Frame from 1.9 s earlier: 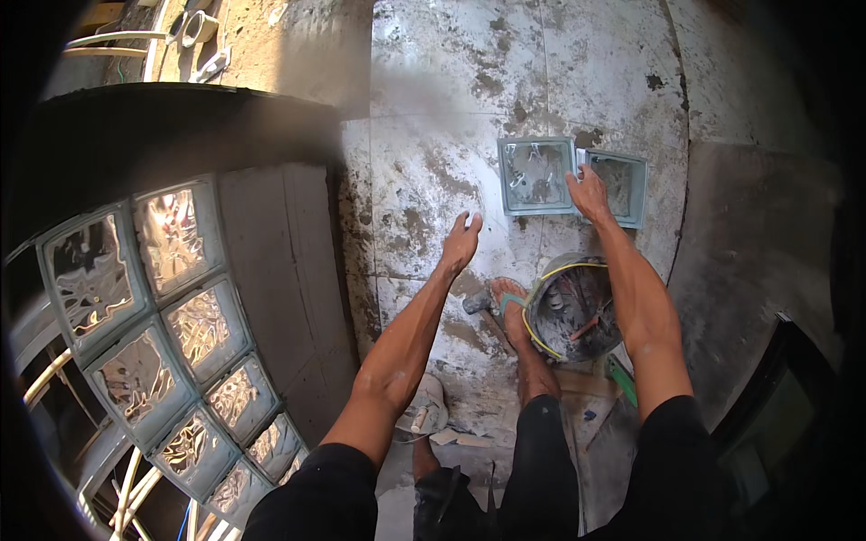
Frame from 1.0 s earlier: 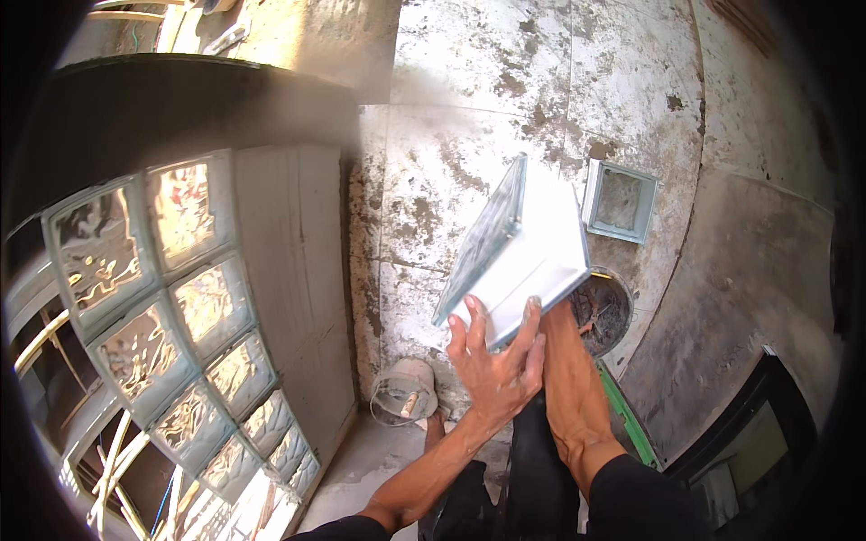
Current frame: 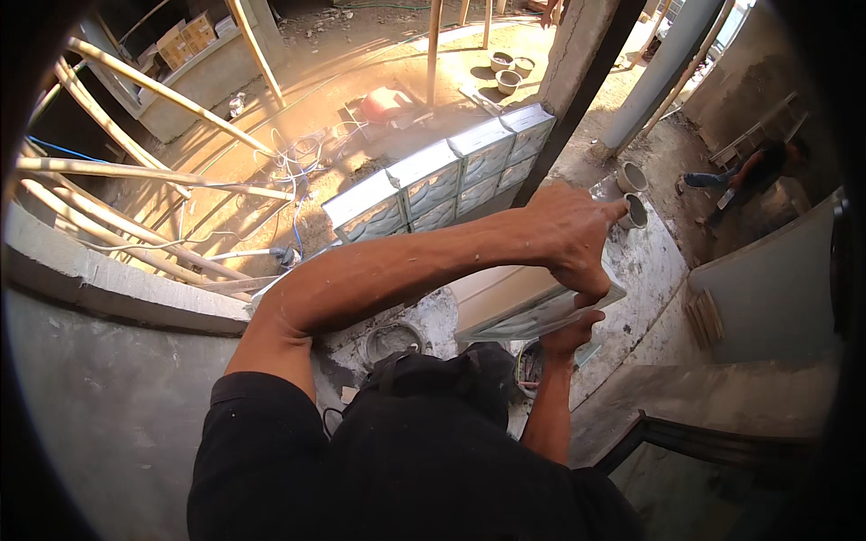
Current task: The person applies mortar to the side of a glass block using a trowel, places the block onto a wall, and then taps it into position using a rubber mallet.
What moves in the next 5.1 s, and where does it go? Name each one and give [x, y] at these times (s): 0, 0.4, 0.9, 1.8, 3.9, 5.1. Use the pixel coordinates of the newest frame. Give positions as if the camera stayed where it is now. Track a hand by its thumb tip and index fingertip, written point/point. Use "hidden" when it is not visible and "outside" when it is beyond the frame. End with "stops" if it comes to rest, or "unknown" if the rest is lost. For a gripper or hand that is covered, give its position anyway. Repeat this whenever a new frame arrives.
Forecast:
glass block with white edges: [530, 303] [449, 314] [397, 329] [413, 360] [338, 379] [355, 400]
wooden-handled trowel: hidden hidden hidden hidden [417, 352] [403, 333]
left hand: [580, 287]/[608, 196] [413, 242]/[444, 221] [414, 316]/[403, 227] [393, 307]/[390, 276] [348, 399]/[318, 374] [368, 418]/[340, 399]
right hand: [593, 313]/[571, 285] [500, 343]/[466, 304] [450, 332]/[410, 312] [482, 354]/[447, 327] [417, 350]/[427, 350] [403, 340]/[401, 332]

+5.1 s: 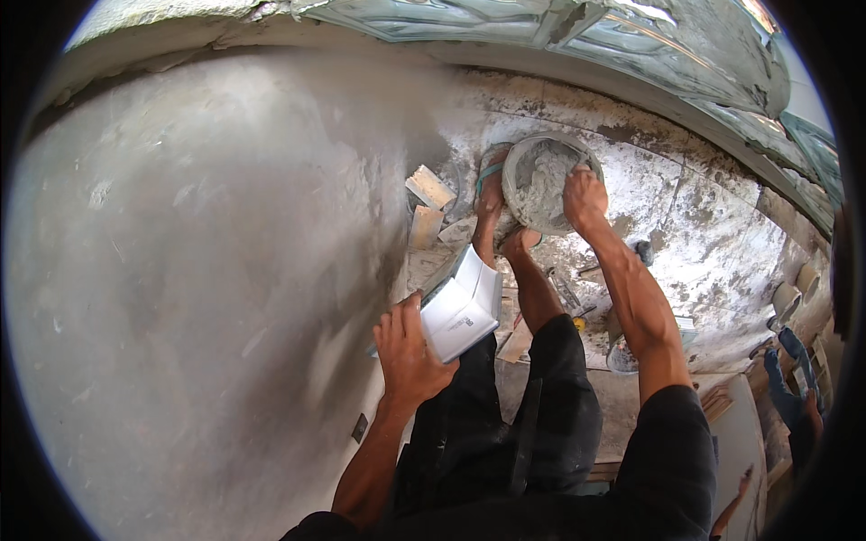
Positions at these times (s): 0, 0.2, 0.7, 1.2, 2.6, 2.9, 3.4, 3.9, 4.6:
glass block with white edges: [448, 308] [448, 304] [446, 293] [462, 284] [572, 293] [560, 275] [515, 254] [472, 261] [507, 254]
wooden-handled trowel: [574, 173] [538, 189] [554, 208] [570, 239] [610, 258] [599, 277] [597, 237] [523, 221] [576, 259]
left hand: [450, 354]/[419, 294] [448, 351]/[420, 291] [447, 334]/[415, 282] [455, 336]/[416, 278] [537, 342]/[550, 269] [530, 333]/[525, 245] [492, 320]/[457, 239] [459, 326]/[412, 255] [480, 315]/[457, 230]
right hand: [568, 189]/[574, 171] [543, 205]/[549, 191] [555, 229]/[562, 217] [580, 276]/[579, 278] [606, 325]/[616, 300] [589, 346]/[605, 318] [591, 288]/[599, 272] [534, 249]/[537, 246] [580, 309]/[578, 310]

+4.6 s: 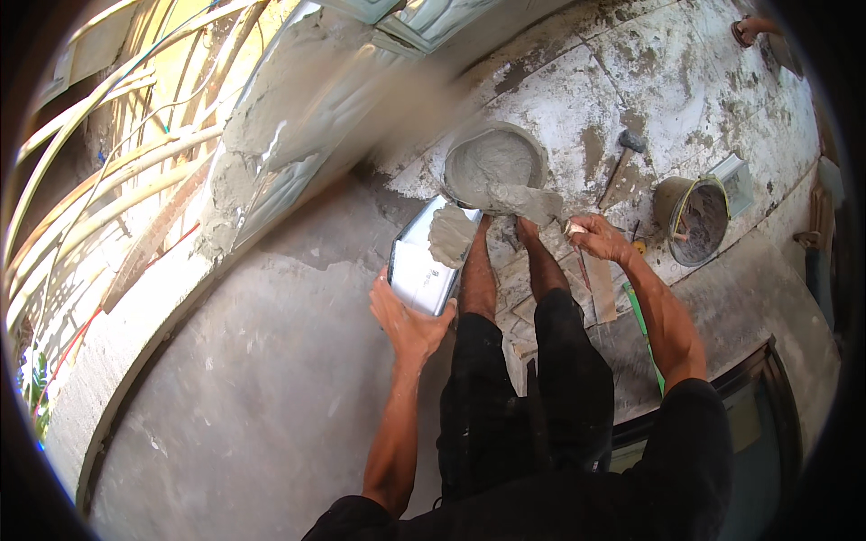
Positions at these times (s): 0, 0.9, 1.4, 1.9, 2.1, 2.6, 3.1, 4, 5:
glass block with white edges: [433, 256] [445, 245] [447, 247] [442, 245] [439, 247] [440, 251] [432, 248] [426, 243] [419, 241]
wooden-handled trowel: [536, 207] [517, 239] [514, 191] [535, 242] [567, 237] [533, 219] [529, 220] [536, 187] [550, 210]
left hand: [451, 304]/[383, 266] [465, 291]/[401, 253] [463, 302]/[393, 263] [463, 299]/[389, 261] [457, 303]/[386, 264] [450, 307]/[389, 261] [449, 301]/[384, 259] [438, 300]/[373, 256] [438, 297]/[365, 257]
right hand: [571, 241]/[575, 243] [559, 278]/[557, 255] [546, 250]/[548, 221] [571, 293]/[569, 263] [597, 291]/[598, 259] [590, 261]/[577, 228] [578, 278]/[573, 252] [582, 243]/[582, 225] [586, 272]/[587, 242]

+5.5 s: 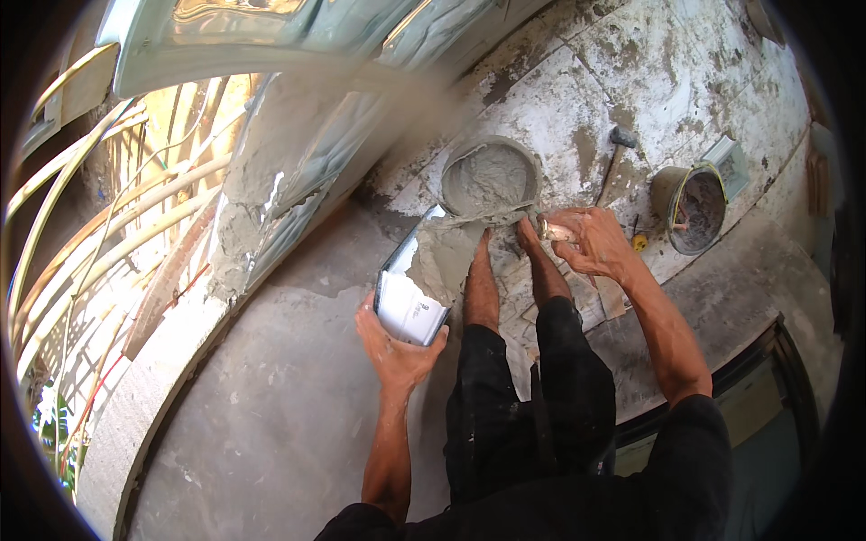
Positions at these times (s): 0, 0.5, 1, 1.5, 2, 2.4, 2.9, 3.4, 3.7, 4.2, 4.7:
glass block with white edges: [425, 276] [417, 266] [412, 267] [406, 289] [279, 390] [240, 233] [244, 176] [243, 177] [257, 176] [253, 174] [263, 181]
wooden-handled trowel: [506, 215] [530, 247] [531, 194] [514, 176] hidden hidden hidden hidden hidden hidden hidden
left hand: [439, 330]/[376, 293] [442, 320]/[367, 287] [433, 322]/[360, 289] [429, 348]/[347, 317] [337, 441]/[205, 398] [231, 331]/[130, 243] [220, 263]/[134, 163] [203, 244]/[135, 151] [216, 239]/[136, 140] [213, 233]/[149, 127] [218, 233]/[160, 120]
right hand: [561, 245]/[549, 215] [577, 296]/[570, 268] [535, 217]/[543, 223] [516, 186]/[525, 172] [486, 280]/[473, 244] [332, 243]/[367, 177] [347, 159]/[374, 136] [354, 156]/[364, 139] [374, 153]/[373, 139] [380, 131]/[364, 125] [413, 129]/[379, 126]

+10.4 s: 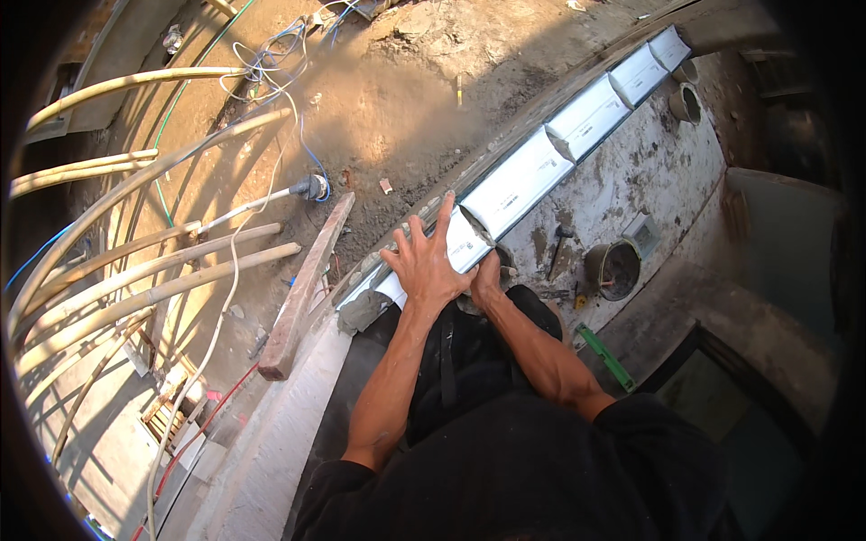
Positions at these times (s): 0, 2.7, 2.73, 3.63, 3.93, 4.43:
rubber mallet: [560, 242] [604, 270] [603, 272] [548, 250] [554, 245] [562, 230]
left hand: [471, 272]/[449, 200] [467, 267]/[434, 187] [469, 267]/[436, 187] [471, 262]/[449, 188] [471, 264]/[453, 191] [478, 272]/[460, 199]
right hand: [485, 239]/[462, 233] [598, 282]/[599, 264] [601, 282]/[602, 263] [567, 259]/[567, 226] [574, 266]/[575, 234] [581, 271]/[583, 241]

